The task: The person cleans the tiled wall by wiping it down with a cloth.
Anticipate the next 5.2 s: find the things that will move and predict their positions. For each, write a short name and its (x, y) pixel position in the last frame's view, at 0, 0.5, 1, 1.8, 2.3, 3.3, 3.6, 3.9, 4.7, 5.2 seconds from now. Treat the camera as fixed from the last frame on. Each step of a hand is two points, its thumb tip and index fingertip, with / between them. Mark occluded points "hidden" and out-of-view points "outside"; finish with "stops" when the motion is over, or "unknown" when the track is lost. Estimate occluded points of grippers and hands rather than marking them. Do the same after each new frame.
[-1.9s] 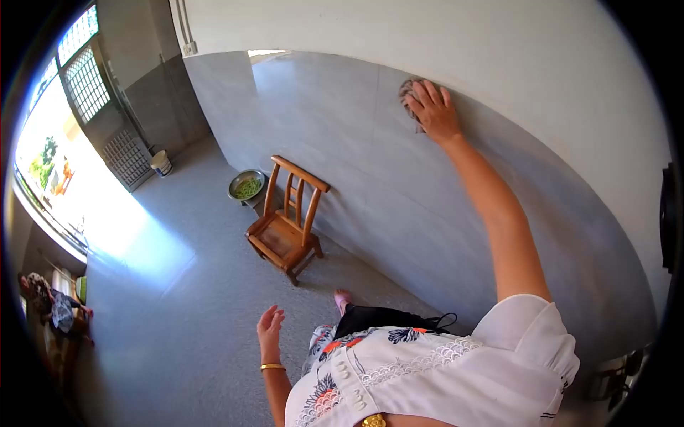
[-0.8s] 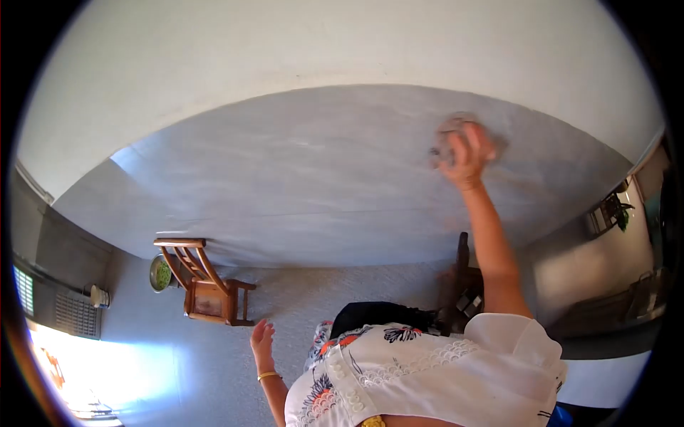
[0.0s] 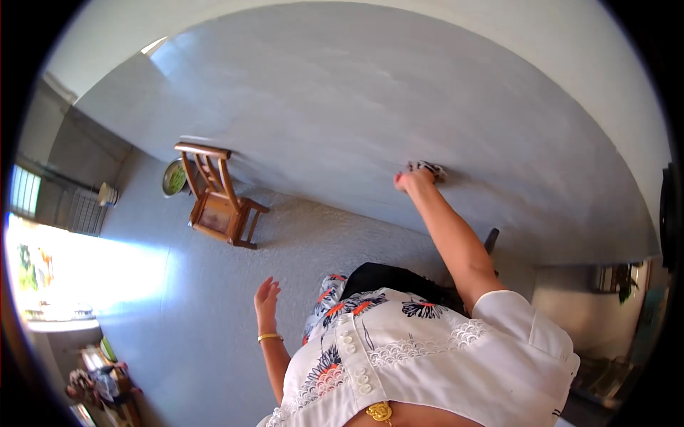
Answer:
gray-brown cleaning cloth: (426, 171) (300, 126) (323, 171) (452, 103) (264, 55) (144, 67) (133, 71) (125, 75) (140, 110) (149, 113)
left hand: (274, 286)/(272, 278) (269, 323)/(266, 318) (341, 178)/(315, 153) (463, 121)/(486, 119) (282, 39)/(237, 44) (148, 57)/(134, 65) (133, 63)/(124, 70) (120, 68)/(118, 73) (132, 107)/(136, 111) (140, 110)/(144, 113)
right hand: (424, 172)/(418, 166) (303, 121)/(292, 121) (353, 185)/(330, 158) (546, 139)/(554, 122) (551, 146)/(554, 128) (243, 40)/(243, 37) (252, 40)/(256, 32) (237, 46)/(248, 34) (228, 22)/(242, 1) (226, 23)/(244, 0)

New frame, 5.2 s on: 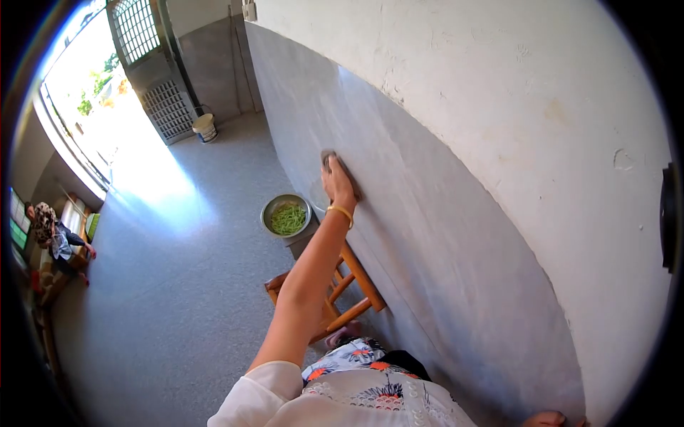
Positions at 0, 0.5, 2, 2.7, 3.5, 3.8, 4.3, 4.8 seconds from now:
gray-brown cleaning cloth: (336, 171) (451, 245) (366, 155) (483, 340) (439, 338) (496, 335) outside (517, 347)
left hand: (329, 157)/(328, 159) (461, 280)/(466, 252) (381, 155)/(359, 140) (474, 355)/(490, 366) (450, 342)/(430, 329) (510, 347)/(500, 322) outside (530, 349)/(535, 340)
right hand: (568, 418)/(586, 420) (570, 424)/(585, 418) (569, 414)/(587, 414) (564, 423)/(581, 415) (553, 422)/(561, 410) outside unknown

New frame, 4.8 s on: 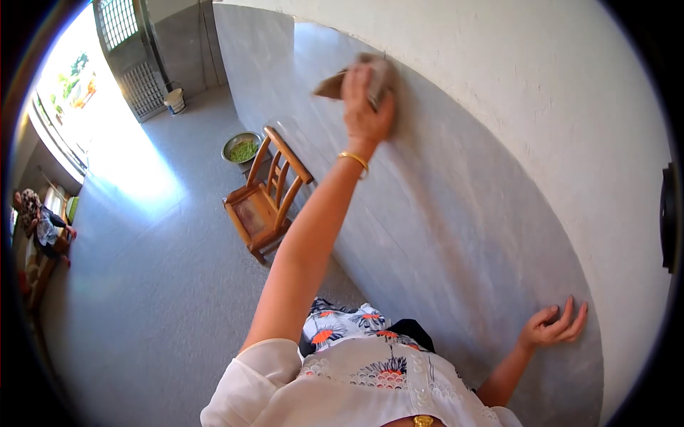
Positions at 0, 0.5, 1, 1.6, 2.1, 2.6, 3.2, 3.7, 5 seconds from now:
gray-brown cleaning cloth: (363, 82) (372, 213) (371, 115) (478, 212) (391, 166) (520, 240) (557, 333) (573, 420) (572, 355)
left hand: (387, 94)/(370, 70) (370, 205)/(359, 207) (385, 115)/(361, 105) (463, 234)/(489, 241) (407, 170)/(387, 152) (531, 257)/(536, 222) (546, 349)/(575, 329) (537, 399)/(564, 383) (517, 329)/(539, 317)
right hand: (563, 306)/(574, 297) (562, 306)/(574, 297) (564, 306)/(576, 296) (564, 310)/(576, 297) (567, 355)/(588, 348) (567, 354)/(585, 345) (552, 365)/(572, 355) (568, 421)/(578, 421) (562, 349)/(572, 343)

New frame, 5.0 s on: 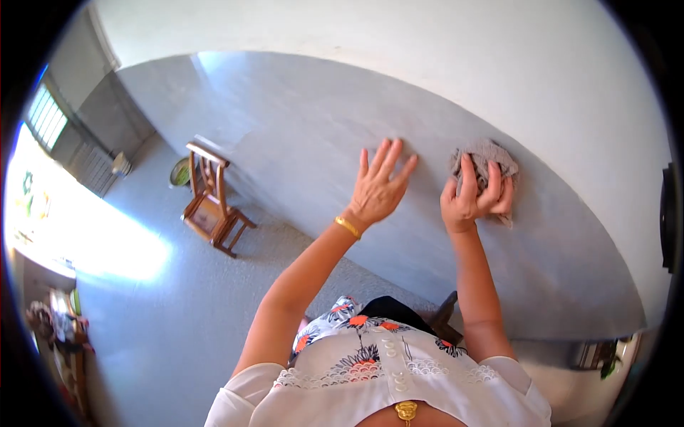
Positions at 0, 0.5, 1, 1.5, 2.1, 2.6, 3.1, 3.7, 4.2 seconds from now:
gray-brown cleaning cloth: (486, 174) (327, 153) (430, 223) (557, 244) (382, 121) (310, 111) (327, 114) (210, 71) (173, 69)
left hand: (402, 180)/(409, 154) (260, 320)/(256, 310) (289, 299)/(289, 289) (315, 285)/(318, 273) (258, 314)/(256, 304) (229, 324)/(227, 314) (215, 319)/(213, 311) (180, 293)/(179, 287) (171, 277)/(169, 273)
right hand: (467, 174)/(468, 158) (310, 171)/(297, 160) (411, 232)/(401, 227) (542, 241)/(557, 236) (362, 128)/(356, 116) (294, 120)/(285, 112) (319, 124)/(309, 111) (207, 80)/(199, 73) (168, 77)/(166, 73)

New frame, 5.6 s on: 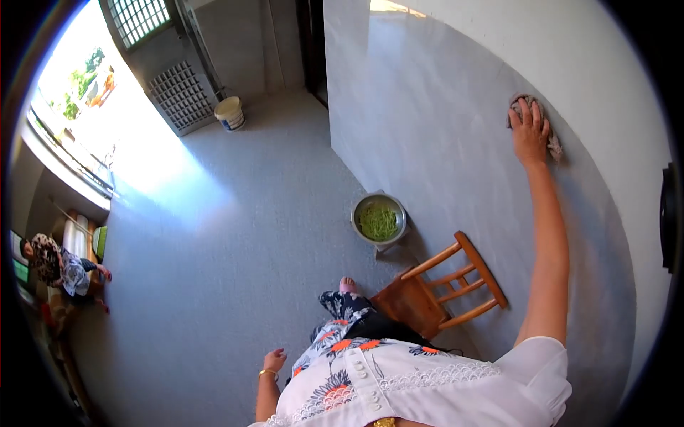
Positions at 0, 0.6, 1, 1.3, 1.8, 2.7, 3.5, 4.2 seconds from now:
gray-brown cleaning cloth: (533, 120) (468, 57) (408, 34) (364, 38) (415, 47) (322, 2) (328, 32) (361, 93)
left hand: (285, 355)/(281, 349) (279, 271)/(276, 266) (331, 156)/(332, 146) (375, 54)/(366, 36) (418, 60)/(427, 50) (327, 2)/outside (334, 35)/(326, 29) (360, 86)/(355, 96)
right hand: (520, 124)/(514, 110) (452, 63)/(445, 54) (398, 42)/(391, 35) (375, 40)/(369, 35) (434, 46)/(437, 41) stops

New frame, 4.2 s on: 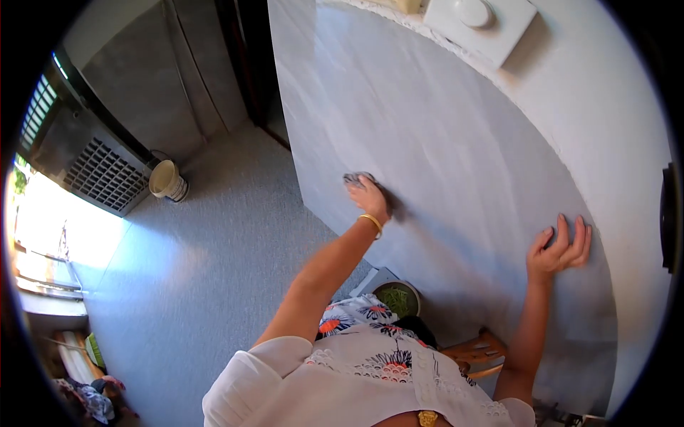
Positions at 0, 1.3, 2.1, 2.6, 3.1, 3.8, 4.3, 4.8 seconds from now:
gray-brown cleaning cloth: (363, 184) (386, 230) (538, 282) (599, 307) (530, 187) (590, 339) (599, 362) (585, 326)
left hand: (361, 175)/(352, 184) (372, 209)/(377, 207) (535, 298)/(553, 290) (594, 330)/(597, 330) (530, 204)/(546, 182) (577, 351)/(597, 333) (563, 317)/(588, 312) (562, 285)/(582, 272)
right hand: (555, 226)/(563, 214) (594, 311)/(605, 306) (592, 316)/(597, 306) (596, 337)/(604, 332) (596, 339)/(604, 333) (580, 352)/(596, 342) (603, 360)/(610, 363) (574, 317)/(583, 320)

